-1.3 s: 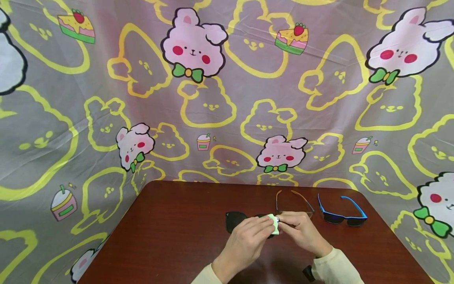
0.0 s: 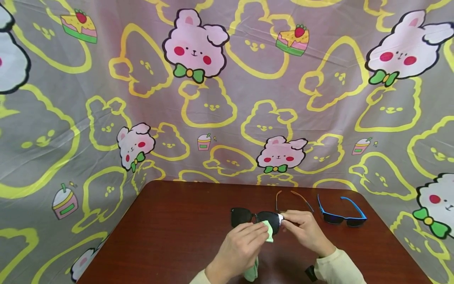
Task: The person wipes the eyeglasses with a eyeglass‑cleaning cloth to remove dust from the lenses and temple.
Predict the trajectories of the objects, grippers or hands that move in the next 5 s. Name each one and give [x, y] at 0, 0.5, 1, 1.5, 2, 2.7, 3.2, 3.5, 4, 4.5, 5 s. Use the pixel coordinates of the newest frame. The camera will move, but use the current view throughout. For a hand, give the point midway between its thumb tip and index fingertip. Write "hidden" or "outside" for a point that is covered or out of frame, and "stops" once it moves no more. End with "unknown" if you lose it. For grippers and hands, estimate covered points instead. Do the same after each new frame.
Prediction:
light green cleaning cloth: [262, 237] [249, 244] [231, 239] [232, 234] [236, 232] [238, 235] [235, 237] [229, 240] [226, 231] stops
left hand: [265, 238] [255, 228] [233, 211] [228, 205] [230, 209] [235, 212] [235, 215] [235, 216] [235, 215] stops

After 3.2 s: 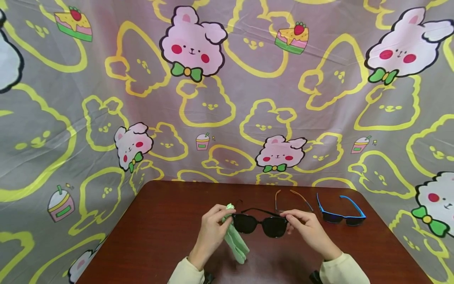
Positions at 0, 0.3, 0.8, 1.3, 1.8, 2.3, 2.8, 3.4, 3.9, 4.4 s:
light green cleaning cloth: [235, 237] [229, 240] [225, 232] [225, 231] [226, 230] [228, 228] [231, 234] [237, 231] stops
right hand: [284, 217] [283, 219] [279, 223] [280, 227] [281, 224] [283, 224] [284, 223] stops

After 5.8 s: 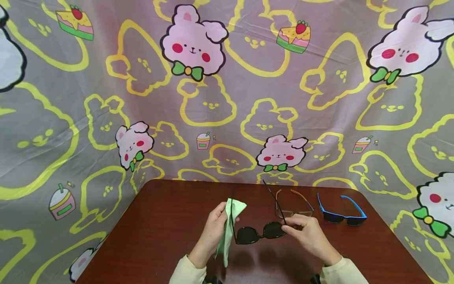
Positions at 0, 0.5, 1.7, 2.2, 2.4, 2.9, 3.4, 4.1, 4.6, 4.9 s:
black sunglasses: [260, 229] [259, 230] [259, 231] [259, 233] [260, 234] [261, 240] [265, 238] [267, 221] [267, 214] [265, 214]
light green cleaning cloth: [229, 226] [228, 226] [225, 226] [223, 226] [222, 225] [221, 222] [217, 218] [223, 226] [228, 232] [232, 234]
left hand: [234, 208] [233, 207] [230, 206] [228, 203] [228, 202] [226, 199] [217, 195] [226, 201] [236, 209] [242, 213]
right hand: [281, 227] [282, 228] [281, 229] [282, 230] [282, 231] [281, 233] [285, 234] [290, 222] stops

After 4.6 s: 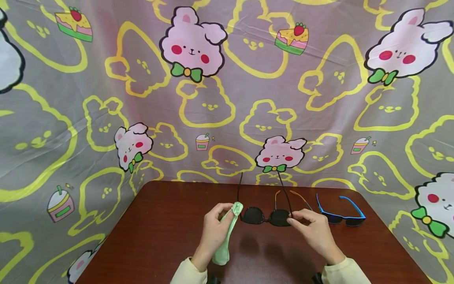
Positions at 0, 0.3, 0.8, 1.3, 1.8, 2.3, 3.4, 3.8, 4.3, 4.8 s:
light green cleaning cloth: [227, 234] [231, 235] [246, 218] [246, 218] [246, 213] [248, 212] [253, 217] [252, 215] stops
left hand: [235, 210] [241, 214] [248, 219] [246, 219] [246, 219] [247, 218] [255, 225] [256, 225] [254, 223] [251, 222]

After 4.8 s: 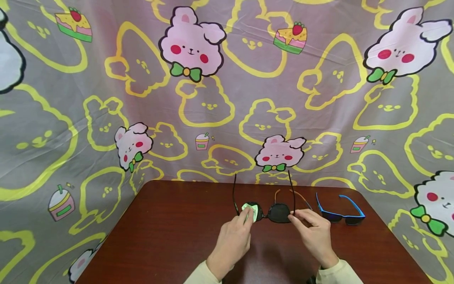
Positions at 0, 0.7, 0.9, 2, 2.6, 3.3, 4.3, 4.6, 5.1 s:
black sunglasses: [265, 211] [265, 212] [265, 212] [266, 215] [265, 216] [263, 214] [255, 219] stops
light green cleaning cloth: [250, 212] [248, 212] [248, 212] [253, 219] [256, 223] [260, 228] [261, 224] stops
left hand: [250, 221] [249, 219] [249, 218] [257, 223] [257, 228] [259, 232] stops
right hand: [290, 217] [289, 219] [288, 220] [290, 219] [289, 217] [288, 217] [279, 222] stops

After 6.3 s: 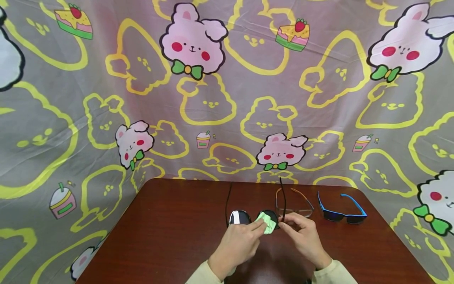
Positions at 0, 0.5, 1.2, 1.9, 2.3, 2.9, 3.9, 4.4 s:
black sunglasses: [254, 218] [253, 219] [253, 222] [255, 221] [255, 221] [254, 221] [254, 222] [250, 229]
light green cleaning cloth: [265, 223] [265, 222] [267, 222] [268, 221] [270, 223] [271, 226] [273, 234] [269, 227]

